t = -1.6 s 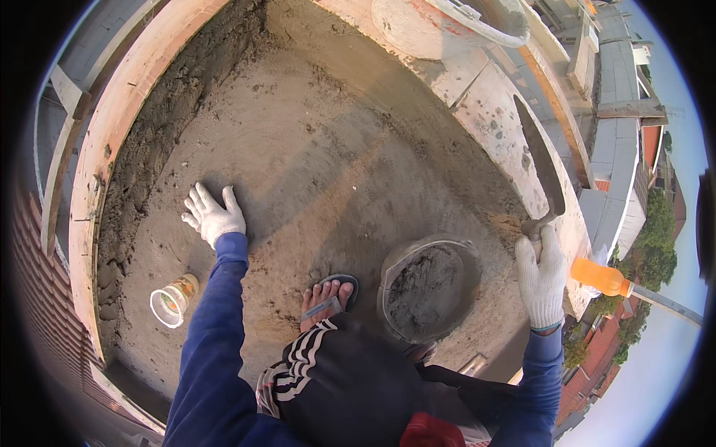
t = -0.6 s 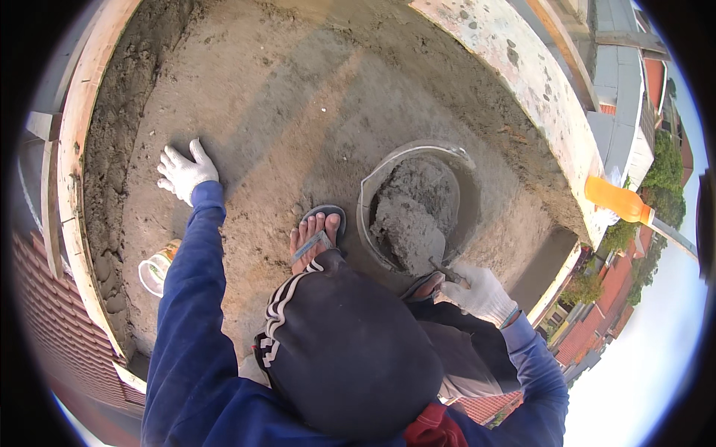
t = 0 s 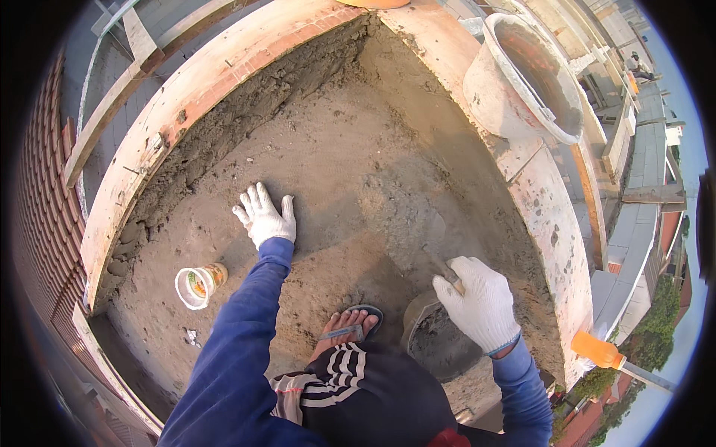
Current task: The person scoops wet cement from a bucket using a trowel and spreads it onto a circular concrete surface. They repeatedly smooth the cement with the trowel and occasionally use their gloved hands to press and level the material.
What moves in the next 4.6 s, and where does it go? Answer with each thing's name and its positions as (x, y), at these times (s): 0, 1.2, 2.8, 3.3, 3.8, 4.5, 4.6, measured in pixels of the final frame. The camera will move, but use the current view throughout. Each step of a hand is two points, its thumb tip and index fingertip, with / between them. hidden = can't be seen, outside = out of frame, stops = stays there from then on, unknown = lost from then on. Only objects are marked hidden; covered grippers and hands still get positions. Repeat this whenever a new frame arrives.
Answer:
steel trowel with wooden handle: (414, 237) (415, 109) (503, 184) (476, 188) (415, 142) (442, 159) (447, 152)
right hand: (440, 285)/(455, 274) (404, 139)/(418, 141) (488, 223)/(487, 233) (476, 221)/(477, 231) (413, 174)/(423, 178) (438, 198)/(449, 197) (446, 194)/(455, 193)

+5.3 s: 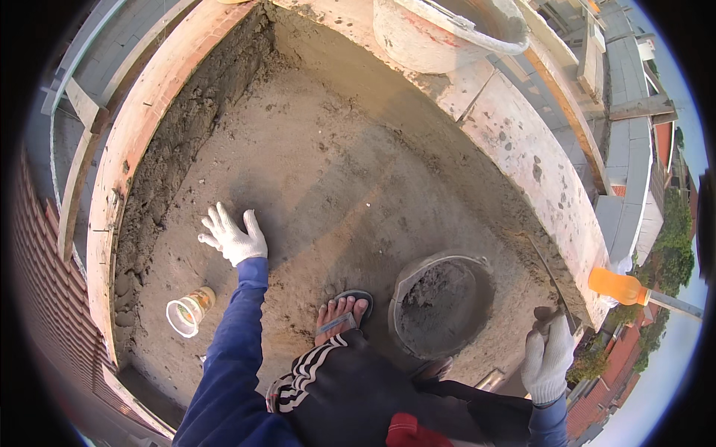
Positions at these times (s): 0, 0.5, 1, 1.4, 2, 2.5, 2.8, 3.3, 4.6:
steel trowel with wooden handle: (550, 277) (471, 298) (455, 306) (303, 211) (388, 143) (451, 133) (411, 143) (391, 83) (472, 323)
left hand: (252, 211)/(223, 201) (417, 270)/(416, 261) (398, 258)/(396, 249) (241, 200)/(212, 195) (254, 200)/(225, 192) unknown
right hand: (533, 332)/(536, 323) (478, 338)/(489, 340) (462, 350)/(472, 346) (375, 246)/(388, 245) (400, 191)/(412, 193) (450, 177)/(460, 181) (418, 185)/(429, 179) (396, 124)/(413, 116) (494, 360)/(502, 352)

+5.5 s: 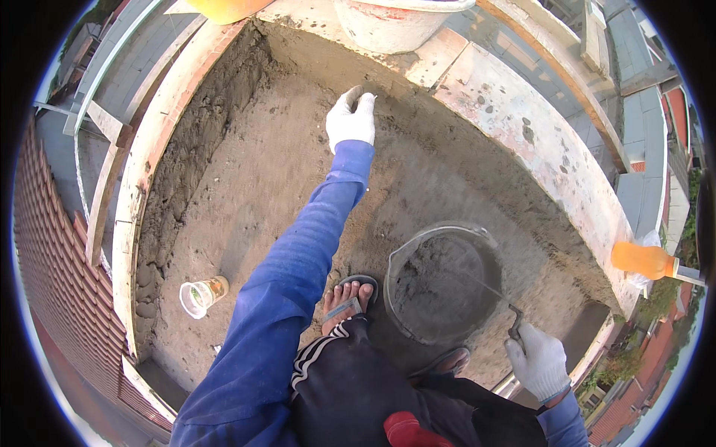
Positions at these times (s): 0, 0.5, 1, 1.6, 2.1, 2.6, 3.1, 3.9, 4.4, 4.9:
steel trowel with wooden handle: (492, 293) (494, 288) (503, 228) (385, 87) (367, 111) (391, 88) (489, 280) (455, 318) (481, 312) (455, 321)
dark cement bucket: (443, 284) (443, 284) (443, 284) (443, 284) (443, 284) (443, 284) (436, 290) (468, 310) stops
left hand: (368, 97)/(358, 91) (377, 88)/(369, 86) (361, 153)/(353, 150) (296, 224)/(268, 210) (297, 223)/(271, 209) (296, 222)/(271, 209) (410, 239)/(413, 229) (475, 261)/(475, 249) (463, 249)/(466, 242) (468, 261)/(468, 247)
right hand: (512, 344)/(519, 339) (509, 336)/(516, 330) (510, 288)/(520, 284) (402, 129)/(417, 129) (379, 146)/(395, 141) (403, 124)/(417, 121) (518, 323)/(531, 317) (471, 336)/(481, 338) (502, 348)/(511, 345) (467, 351)/(470, 356)

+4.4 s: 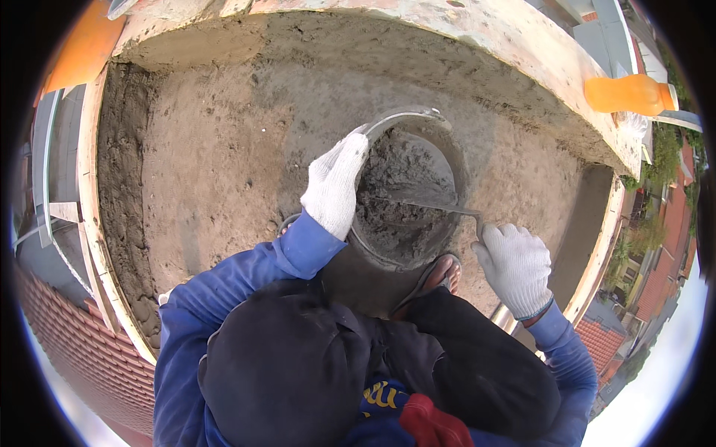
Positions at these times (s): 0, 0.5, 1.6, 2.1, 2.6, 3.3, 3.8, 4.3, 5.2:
steel trowel with wooden handle: (436, 206) (408, 226) (133, 186) (177, 76) (166, 51) (156, 61) (143, 54) (152, 51) (171, 62)
dark cement bucket: (401, 207) (383, 219) (167, 210) stops
left hand: (357, 138)/(371, 130) (372, 149)/(377, 135) (192, 196)/(176, 210) stops
right hand: (480, 244)/(492, 238) (434, 259)/(446, 263) (142, 167)/(160, 155) (184, 89)/(209, 78) (173, 69)/(197, 54) (166, 78)/(184, 70) (155, 72)/(168, 77) (164, 68)/(176, 74) (180, 81)/(199, 72)

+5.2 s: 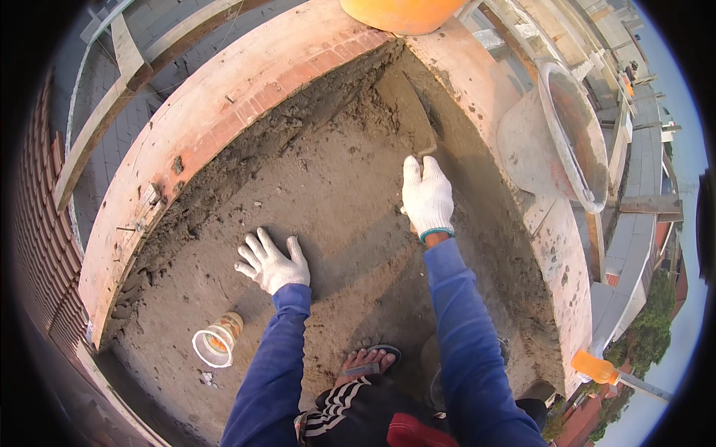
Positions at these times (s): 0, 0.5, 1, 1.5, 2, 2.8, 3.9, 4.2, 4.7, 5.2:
steel trowel with wooden handle: (414, 125) (445, 136) (453, 120) (413, 134) (414, 137) (400, 133) (420, 149) (420, 142) (403, 151) (403, 118)
right hand: (411, 161)/(419, 165) (420, 175)/(435, 178) (441, 152)/(432, 169) (411, 159)/(406, 171) (411, 163)/(417, 173) (400, 163)/(413, 167) (410, 194)/(419, 202) (413, 176)/(409, 191) (399, 193)/(407, 195) (401, 149)/(412, 152)

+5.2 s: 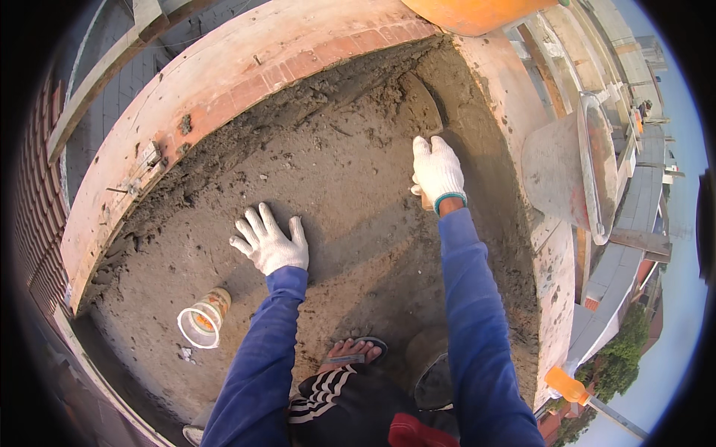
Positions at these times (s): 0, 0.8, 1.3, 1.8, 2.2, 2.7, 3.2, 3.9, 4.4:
steel trowel with wooden handle: (425, 112) (450, 104) (417, 143) (423, 147) (396, 140) (410, 133) (443, 106) (451, 99) (458, 112)
right hand: (419, 143)/(427, 147) (450, 138)/(437, 148) (410, 177)/(409, 188) (420, 180)/(427, 185) (407, 173)/(414, 178) (408, 164)/(420, 167) (438, 132)/(433, 148) (446, 130)/(441, 150) (457, 143)/(442, 152)

